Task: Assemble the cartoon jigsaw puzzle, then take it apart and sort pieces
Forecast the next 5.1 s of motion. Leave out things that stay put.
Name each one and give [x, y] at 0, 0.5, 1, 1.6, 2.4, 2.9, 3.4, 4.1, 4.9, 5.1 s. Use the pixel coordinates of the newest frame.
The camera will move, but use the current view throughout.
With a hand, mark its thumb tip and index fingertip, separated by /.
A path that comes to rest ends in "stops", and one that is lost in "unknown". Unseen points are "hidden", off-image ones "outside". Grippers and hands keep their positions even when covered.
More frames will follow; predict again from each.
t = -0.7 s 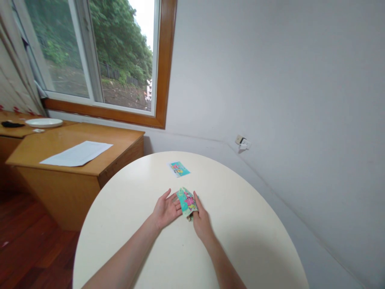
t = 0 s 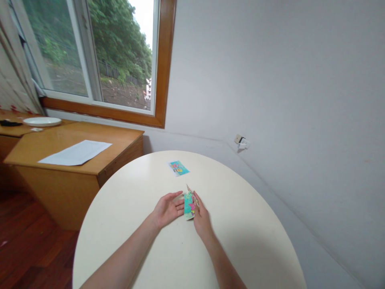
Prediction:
cartoon jigsaw puzzle pieces: [190, 206] [189, 206] [187, 203] [185, 205] [181, 205] [181, 206] [181, 206] [182, 208] stops
left hand: [178, 194]/[183, 193] [177, 194]/[185, 196] [172, 190]/[181, 189] [171, 190]/[178, 190] [175, 190]/[179, 190] [174, 192]/[176, 190] unknown
right hand: [194, 202]/[193, 191] [194, 202]/[192, 191] [194, 203]/[192, 191] [192, 207]/[188, 194] [192, 207]/[188, 195] [192, 207]/[188, 196] [191, 210]/[186, 205] [188, 208]/[184, 204] stops

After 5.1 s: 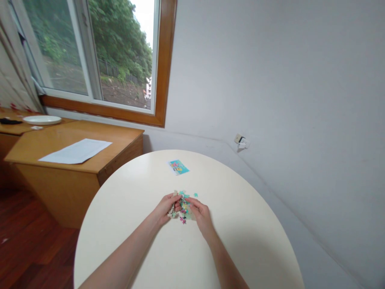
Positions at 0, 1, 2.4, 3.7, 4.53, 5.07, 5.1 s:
left hand: [183, 194]/[178, 199] [185, 196]/[181, 201] [187, 196]/[183, 204] [187, 205]/[183, 201] [187, 199]/[183, 198] [189, 198]/[185, 204] [189, 198]/[184, 204]
right hand: [189, 204]/[185, 200] [188, 202]/[185, 203] [188, 202]/[185, 201] [189, 200]/[189, 211] [187, 202]/[188, 207] [188, 203]/[186, 203] [188, 203]/[186, 203]

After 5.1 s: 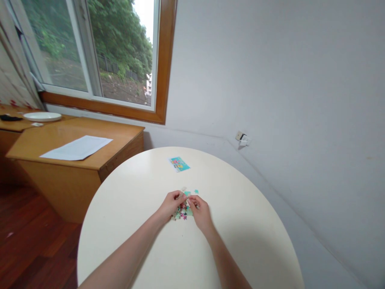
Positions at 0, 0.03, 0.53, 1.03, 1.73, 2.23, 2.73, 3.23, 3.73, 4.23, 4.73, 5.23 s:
left hand: [190, 195]/[186, 201] [190, 195]/[185, 201] [189, 196]/[184, 199] [180, 189]/[176, 193] [177, 187]/[175, 189] [181, 201]/[179, 188] [179, 194]/[177, 186] [179, 194]/[181, 192] [184, 207]/[187, 194] [174, 203]/[180, 194] [181, 202]/[184, 195] [180, 203]/[187, 201]
right hand: [188, 200]/[186, 200] [188, 199]/[186, 199] [190, 199]/[187, 199] [195, 197]/[190, 194] [178, 207]/[173, 204] [188, 199]/[185, 201] [194, 198]/[191, 198] [193, 201]/[192, 193] [193, 203]/[191, 196] [185, 209]/[189, 194] [187, 208]/[189, 194] [188, 208]/[194, 200]

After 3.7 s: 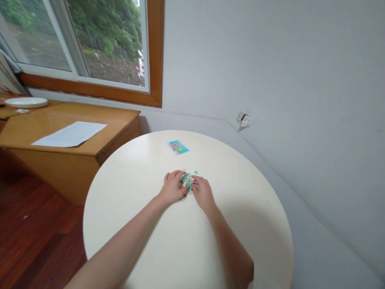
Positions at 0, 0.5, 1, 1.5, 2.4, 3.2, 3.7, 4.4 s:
left hand: [184, 187]/[186, 175] [174, 184]/[180, 175] [181, 183]/[183, 176] [180, 184]/[187, 182] [180, 184]/[186, 179] [187, 180]/[187, 183] [181, 178]/[182, 182] [178, 181]/[182, 177]
right hand: [193, 184]/[190, 177] [185, 189]/[189, 175] [187, 188]/[188, 176] [188, 188]/[194, 180] [191, 184]/[190, 175] unknown

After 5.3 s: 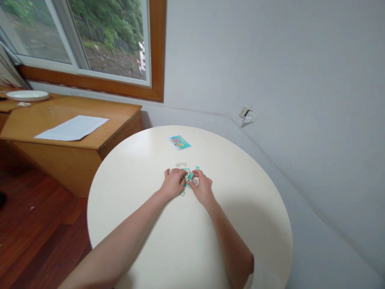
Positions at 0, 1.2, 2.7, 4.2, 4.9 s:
left hand: [183, 180]/[188, 175] [185, 174]/[187, 175] [193, 184]/[192, 186] [192, 175]/[190, 176] [189, 174]/[188, 171]
right hand: [189, 181]/[191, 173] [197, 173]/[195, 172] [194, 172]/[187, 175] [195, 173]/[192, 178] [191, 175]/[188, 177]

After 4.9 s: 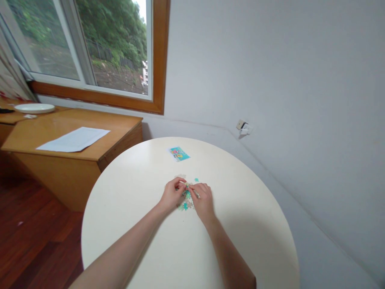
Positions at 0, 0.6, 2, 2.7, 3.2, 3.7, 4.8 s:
left hand: [187, 186]/[186, 184] [189, 187]/[189, 183] [176, 187]/[182, 182] [182, 192]/[186, 190] [184, 191]/[185, 190] stops
right hand: [190, 187]/[187, 189] [192, 186]/[190, 190] [185, 196]/[188, 184] [192, 194]/[188, 188] [192, 191]/[189, 186] [194, 189]/[189, 185] [190, 190]/[188, 190]

